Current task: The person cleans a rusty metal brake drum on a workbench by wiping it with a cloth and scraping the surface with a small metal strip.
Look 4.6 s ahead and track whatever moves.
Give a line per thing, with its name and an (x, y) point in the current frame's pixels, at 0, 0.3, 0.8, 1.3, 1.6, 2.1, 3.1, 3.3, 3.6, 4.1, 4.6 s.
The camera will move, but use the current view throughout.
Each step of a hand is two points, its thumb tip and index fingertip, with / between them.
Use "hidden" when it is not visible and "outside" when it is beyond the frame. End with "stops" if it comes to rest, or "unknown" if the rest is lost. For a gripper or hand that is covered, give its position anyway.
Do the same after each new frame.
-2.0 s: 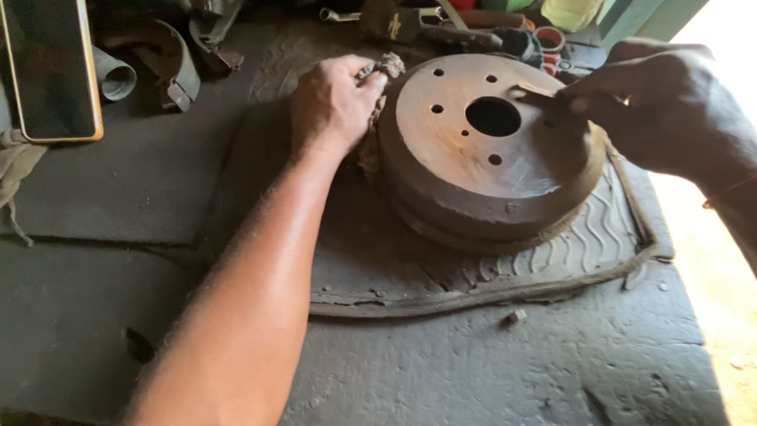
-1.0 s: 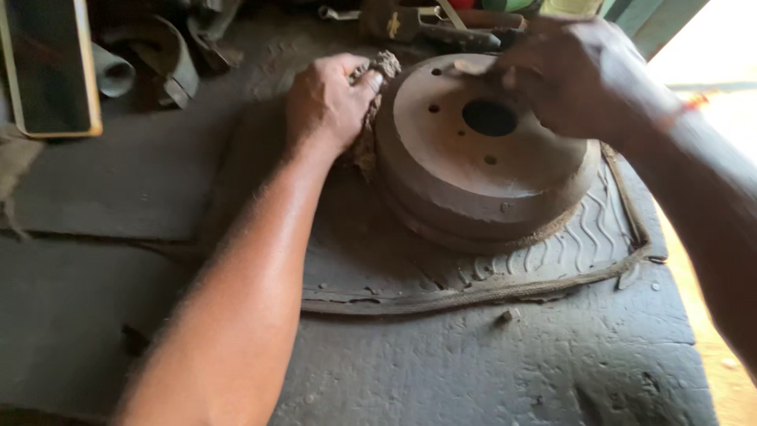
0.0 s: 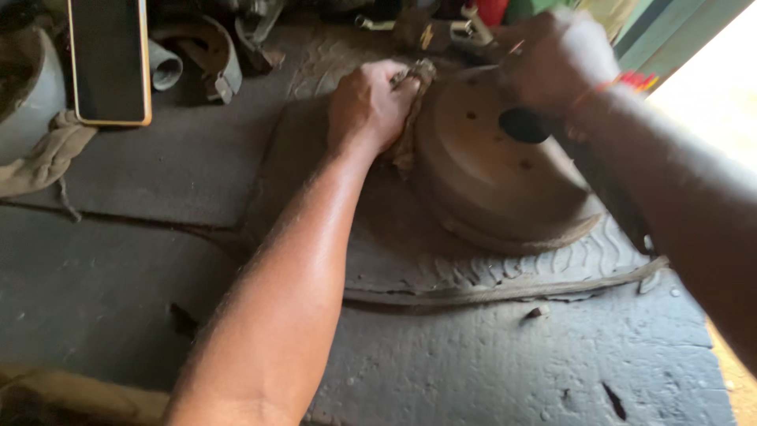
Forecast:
thin flat metal strip: (585, 160) (591, 159) (563, 158) (582, 165) (575, 199) (602, 157) (570, 158) (538, 70) (597, 158) (590, 166) outside
right hand: (500, 55)/(497, 40) (503, 62)/(499, 34) (465, 54)/(466, 49) (468, 61)/(461, 44) (462, 103)/(454, 79) (509, 49)/(490, 33) (588, 155)/(592, 158) (540, 73)/(547, 70) (620, 158)/(619, 152) (610, 169)/(600, 168) (573, 184)/(564, 172)

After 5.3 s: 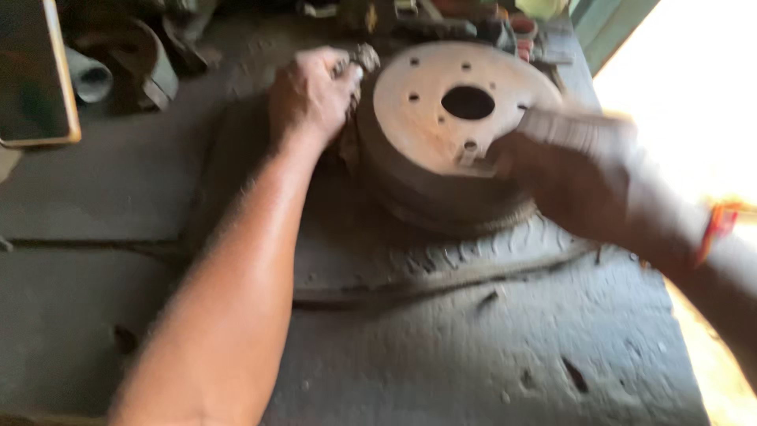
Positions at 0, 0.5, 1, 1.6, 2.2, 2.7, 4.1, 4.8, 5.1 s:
thin flat metal strip: (487, 166) (539, 138) (479, 161) (614, 92) (523, 67) (657, 118) (591, 102) (665, 229) (663, 230)
dirty crumpled rag: (352, 106) (355, 90) (352, 97) (353, 99) (349, 120) (347, 106) (436, 73) (547, 173) (584, 150)
left hand: (356, 66)/(347, 63) (356, 65)/(354, 77) (360, 58)/(349, 51) (350, 61)/(347, 69) (355, 61)/(346, 57) (352, 61)/(342, 58) (457, 39)/(447, 50) (642, 167)/(640, 116) (570, 207)/(602, 182)
right hand: (524, 165)/(508, 155) (554, 122)/(552, 118) (522, 162)/(511, 156) (403, 47)/(402, 37) (371, 98)/(368, 84) (485, 168)/(486, 156) (606, 109)/(606, 109) (589, 115)/(592, 107) (587, 113)/(588, 113)

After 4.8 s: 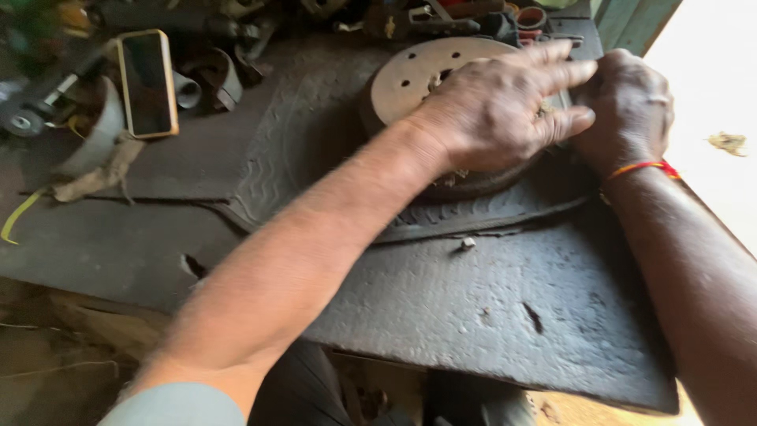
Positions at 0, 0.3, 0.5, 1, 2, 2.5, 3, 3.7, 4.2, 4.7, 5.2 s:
thin flat metal strip: (686, 189) (682, 190) (682, 185) (698, 194) (574, 74) (536, 85) (460, 138) (565, 24) (587, 64) (569, 87) (537, 69)
dirty crumpled rag: (497, 136) (519, 111) (513, 121) (407, 77) (306, 127) (374, 88) (384, 77) (384, 73) hidden hidden hidden
left hand: (575, 118)/(575, 74) (515, 161)/(543, 137) (552, 96)/(570, 85) (398, 61)/(410, 65) (305, 94)/(304, 90) (379, 72)/(379, 83) (381, 64)/(384, 77) (377, 59)/(383, 70) (381, 60)/(384, 73) stops
right hand: (580, 85)/(586, 77) (578, 83)/(582, 84) (569, 97)/(578, 86) (588, 84)/(585, 81) (588, 82)/(594, 85) (553, 100)/(549, 79) (461, 150)/(461, 135) (431, 109)/(458, 101) (438, 127)/(455, 121) (419, 142)/(445, 135) (404, 133)/(427, 124)

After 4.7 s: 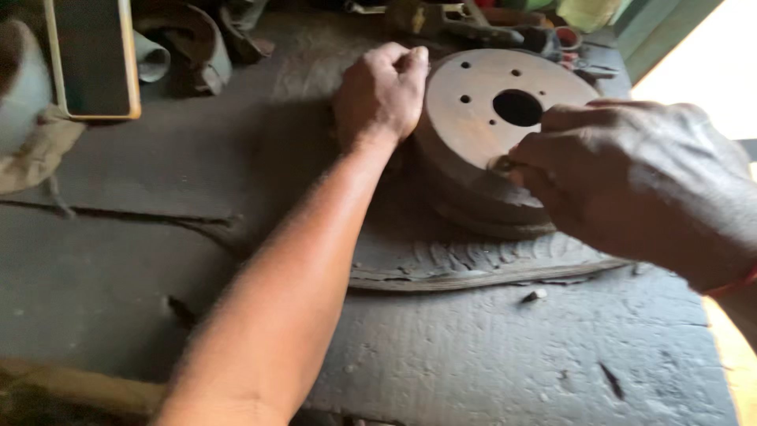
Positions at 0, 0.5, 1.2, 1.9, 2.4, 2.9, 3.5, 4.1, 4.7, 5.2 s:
thin flat metal strip: (743, 149) (704, 118) (624, 71) (630, 144) (654, 152) (473, 148) (475, 158) (704, 182) (697, 167) (645, 32)
left hand: (415, 45)/(406, 62) (409, 48)/(402, 67) (402, 42)/(402, 65) (401, 43)/(398, 66) (400, 42)/(398, 64) (400, 46)/(400, 70) (393, 43)/(394, 65) (396, 40)/(391, 59) (389, 42)/(389, 44) (387, 42)/(385, 46)
right hand: (496, 171)/(515, 163) (476, 155)/(496, 146) (440, 110)/(459, 101) (445, 95)/(451, 83) (452, 132)/(454, 123) (475, 153)/(481, 143) (485, 163)/(491, 156) (502, 176)/(502, 177) outside/(739, 14) (606, 61)/outside

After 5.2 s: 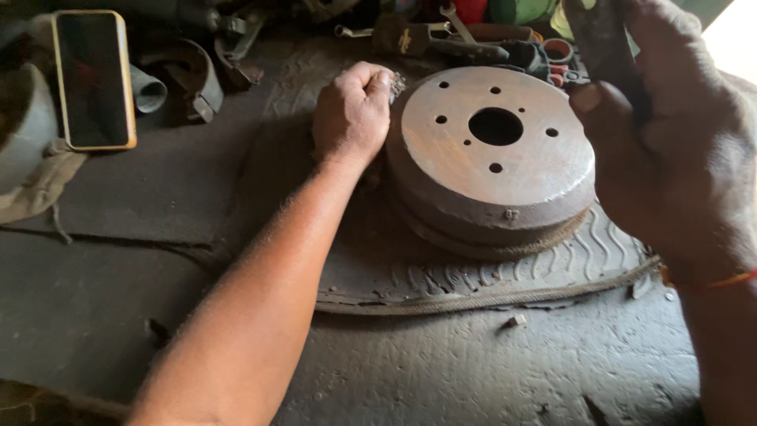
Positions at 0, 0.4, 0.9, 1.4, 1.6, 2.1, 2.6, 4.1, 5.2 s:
thin flat metal strip: (615, 65) (575, 103) (566, 113) (581, 104) (573, 107) (573, 123) (547, 157) (519, 180) (507, 155)
dirty crumpled rag: (393, 91) (398, 92) (395, 99) (400, 99) (396, 97) (403, 117) stops
left hand: (384, 72)/(384, 75) (389, 74)/(387, 79) (387, 76)/(387, 81) (387, 76)/(386, 82) (388, 76)/(386, 81) (379, 39)/(363, 14) (445, 111)/(436, 111) (439, 165)/(403, 170) (448, 143)/(412, 151)
right hand: (578, 94)/(618, 4) (543, 128)/(563, 60) (543, 129)/(559, 64) (552, 118)/(573, 56) (544, 121)/(561, 54) (544, 135)/(546, 93) (564, 174)/(568, 143) (586, 232)/(561, 182) (591, 229)/(563, 179)

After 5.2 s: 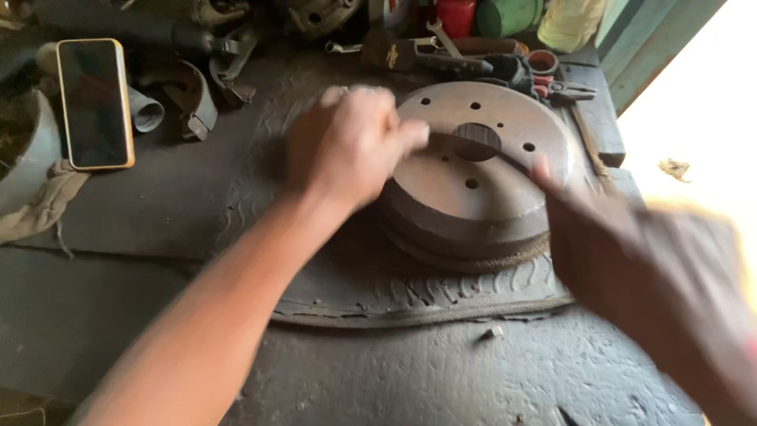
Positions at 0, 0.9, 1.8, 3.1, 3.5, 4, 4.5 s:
thin flat metal strip: (485, 148) (554, 158) (529, 181) (523, 203) (505, 161) (530, 139) (696, 57)
dirty crumpled rag: (359, 119) (359, 119) (359, 119) (359, 119) (359, 119) (359, 119) (344, 90)
left hand: (426, 139)/(392, 148) (488, 139)/(449, 147) (457, 168)/(413, 182) (419, 144)/(380, 146) (363, 72)/(350, 85) (383, 94)/(359, 48) (386, 99)/(383, 72)
right hand: (571, 220)/(543, 170) (625, 235)/(604, 191) (600, 249)/(579, 202) (595, 261)/(574, 208) (570, 187)/(567, 172) (599, 158)/(575, 151) (731, 92)/(714, 67)

